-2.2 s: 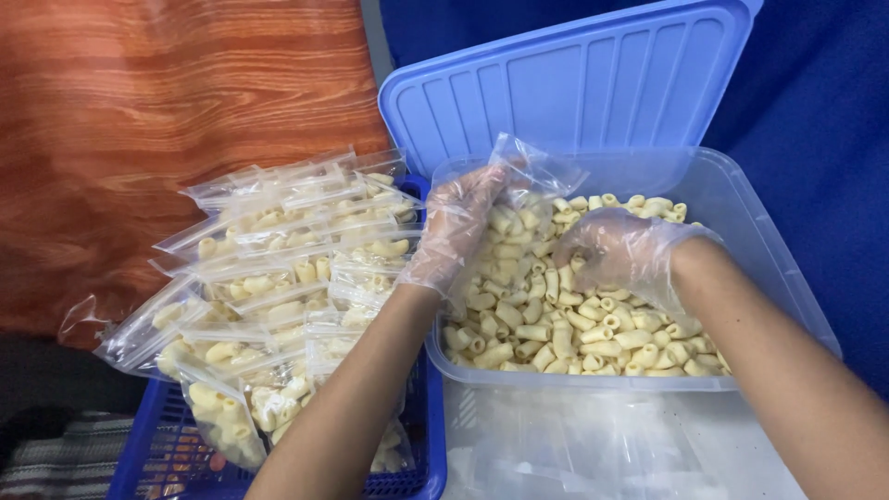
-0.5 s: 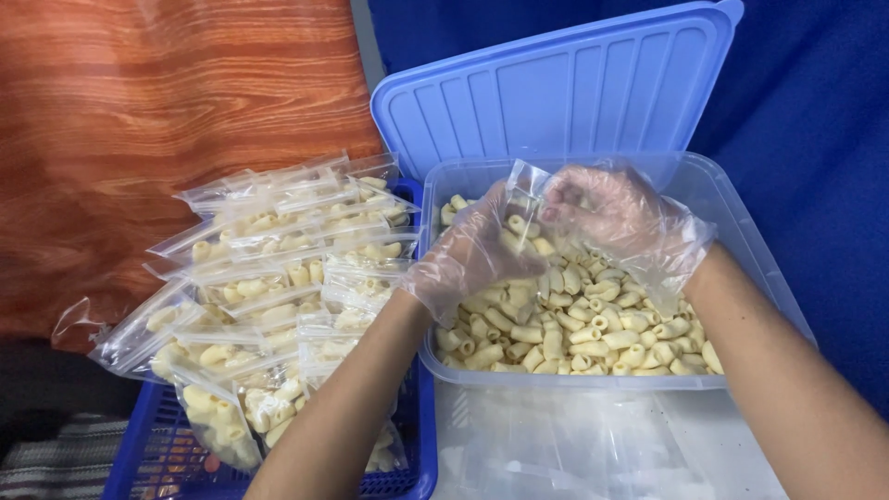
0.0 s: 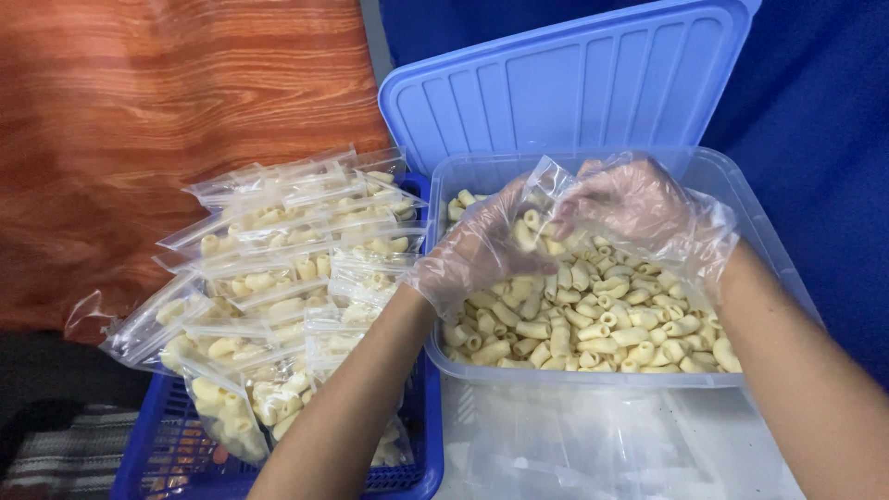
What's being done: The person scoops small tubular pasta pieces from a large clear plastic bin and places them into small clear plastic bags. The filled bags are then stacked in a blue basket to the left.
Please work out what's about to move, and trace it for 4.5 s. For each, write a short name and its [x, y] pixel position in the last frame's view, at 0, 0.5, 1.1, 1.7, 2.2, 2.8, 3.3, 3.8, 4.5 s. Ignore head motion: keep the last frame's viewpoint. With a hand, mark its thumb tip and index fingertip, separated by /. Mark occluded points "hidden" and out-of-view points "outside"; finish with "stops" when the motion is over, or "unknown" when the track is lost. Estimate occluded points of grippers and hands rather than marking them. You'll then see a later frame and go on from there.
clear zip bag of pasta: [528, 239] [545, 216] [540, 209] [543, 220] [539, 223] [543, 211] [545, 212] [538, 218] [539, 223]
pale pasta tube: hidden hidden hidden [575, 153] [548, 205] hidden hidden hidden hidden
pale pasta tube: hidden hidden hidden hidden hidden hidden [616, 125] [569, 149] [551, 194]
left hand: [574, 269]/[565, 171] [587, 243]/[569, 163] [579, 214]/[557, 159] [581, 225]/[565, 180] [574, 231]/[565, 186] [581, 220]/[561, 176] [576, 216]/[561, 182] [577, 223]/[558, 179] [574, 227]/[561, 177]
right hand: [564, 223]/[553, 212] [584, 135]/[582, 134] [542, 278]/[552, 247] [587, 163]/[581, 148] [573, 211]/[569, 211] [571, 276]/[559, 249] [595, 149]/[615, 112] [578, 161]/[579, 140] [561, 194]/[552, 179]

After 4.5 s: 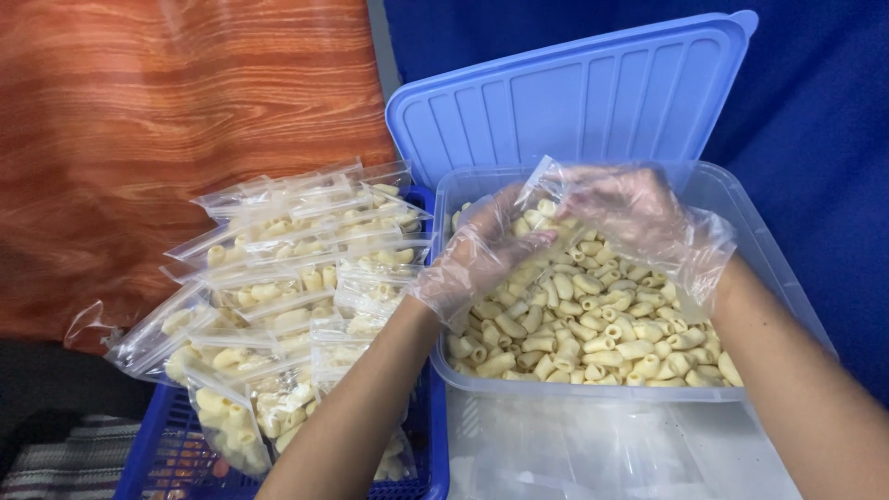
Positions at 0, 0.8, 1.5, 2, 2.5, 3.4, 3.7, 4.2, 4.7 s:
clear zip bag of pasta: [538, 236] [530, 244] [530, 250] [520, 255] [515, 265] [526, 249] [551, 214] [547, 211] [578, 222]
left hand: [571, 241]/[558, 192] [545, 202]/[546, 197] [531, 204]/[523, 207] [523, 191]/[519, 189] [535, 204]/[530, 198] [537, 219]/[524, 203] [519, 220]/[515, 215] [513, 228]/[514, 227] [530, 232]/[523, 220]
right hand: [558, 209]/[550, 193] [539, 226]/[542, 225] [540, 206]/[541, 188] [545, 228]/[553, 221] [553, 223]/[553, 223] [550, 202]/[542, 204] [583, 168]/[580, 170] [580, 176]/[579, 170] [597, 170]/[595, 165]

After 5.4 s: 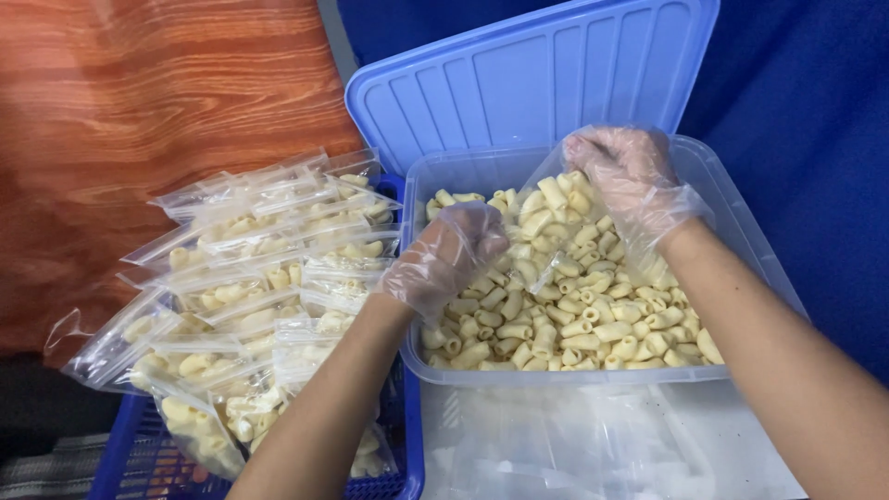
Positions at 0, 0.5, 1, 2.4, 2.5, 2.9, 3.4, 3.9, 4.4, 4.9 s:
clear zip bag of pasta: [553, 215] [556, 222] [512, 228] [427, 220] [400, 226] [338, 270] [313, 348] [318, 377] [325, 387] [314, 397]
clear zip bag of pasta: hidden hidden hidden [304, 473] [304, 473] [318, 487] outside outside [331, 478] [329, 474]
left hand: [510, 235]/[500, 238] [508, 240]/[502, 242] [525, 254]/[512, 226] [354, 321]/[312, 239] [348, 365]/[304, 275] [364, 441]/[329, 369] [293, 432]/[241, 438] [291, 451]/[258, 410] [316, 417]/[302, 342] [430, 389]/[396, 316]
right hand: [567, 146]/[562, 151] [563, 150]/[559, 159] [518, 165]/[513, 154] [444, 245]/[435, 195] [415, 239]/[416, 165] [360, 289]/[365, 184] [324, 365]/[321, 288] [329, 396]/[342, 376] [350, 356]/[332, 345] [406, 342]/[371, 314]

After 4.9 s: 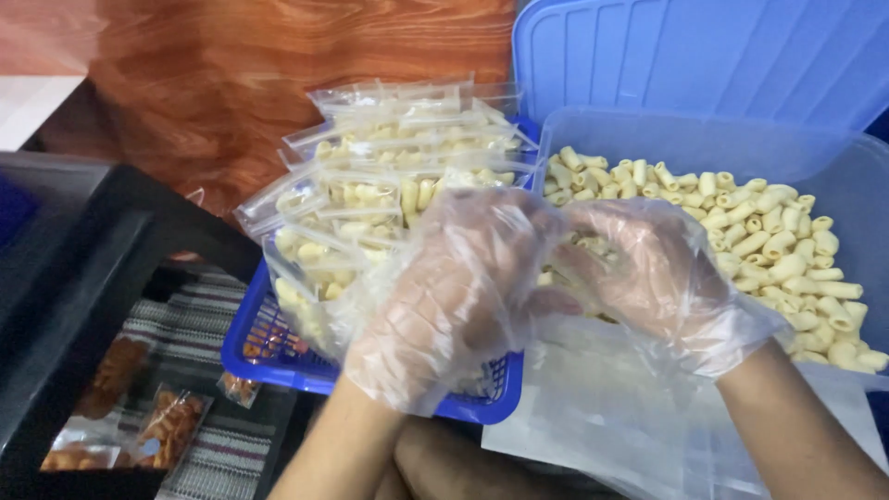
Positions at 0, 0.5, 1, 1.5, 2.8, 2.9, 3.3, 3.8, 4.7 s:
empty clear zip bag: hidden hidden hidden hidden [669, 438] [669, 438] [670, 436] [735, 376] [715, 224]
left hand: [584, 298]/[564, 226] [623, 285]/[602, 292] [694, 433]/[714, 384] [634, 392]/[640, 383] [618, 416]/[636, 412] [625, 422]/[635, 415] [640, 426]/[632, 382] [643, 412]/[631, 349] [750, 204]/[736, 116]
right hand: [585, 244]/[549, 214] [640, 295]/[625, 301] [692, 391]/[700, 372] [678, 401]/[668, 382] [685, 408]/[675, 386] [683, 409]/[674, 387] [694, 406]/[687, 389] [760, 360]/[761, 351] [819, 165]/[744, 184]

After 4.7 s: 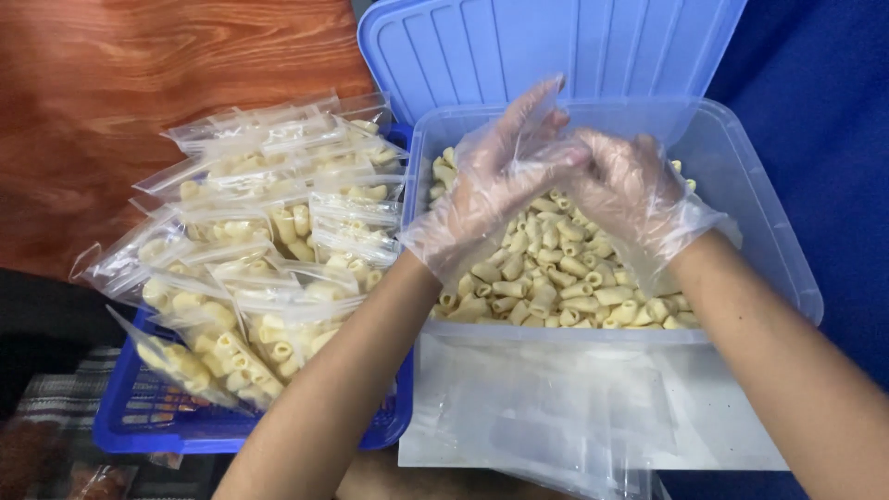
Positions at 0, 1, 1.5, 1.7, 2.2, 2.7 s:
empty clear zip bag: [569, 187] [572, 376] [552, 411] [553, 405] [562, 399] [564, 407]
left hand: [582, 163]/[561, 74] [543, 354]/[511, 374] [520, 408]/[523, 378] [518, 405]/[497, 381] [539, 464]/[526, 371] [565, 465]/[590, 398]
right hand: [656, 110]/[598, 141] [675, 314]/[587, 342] [608, 379]/[565, 370] [603, 369]/[591, 342] [593, 353]/[606, 339] [589, 354]/[596, 352]

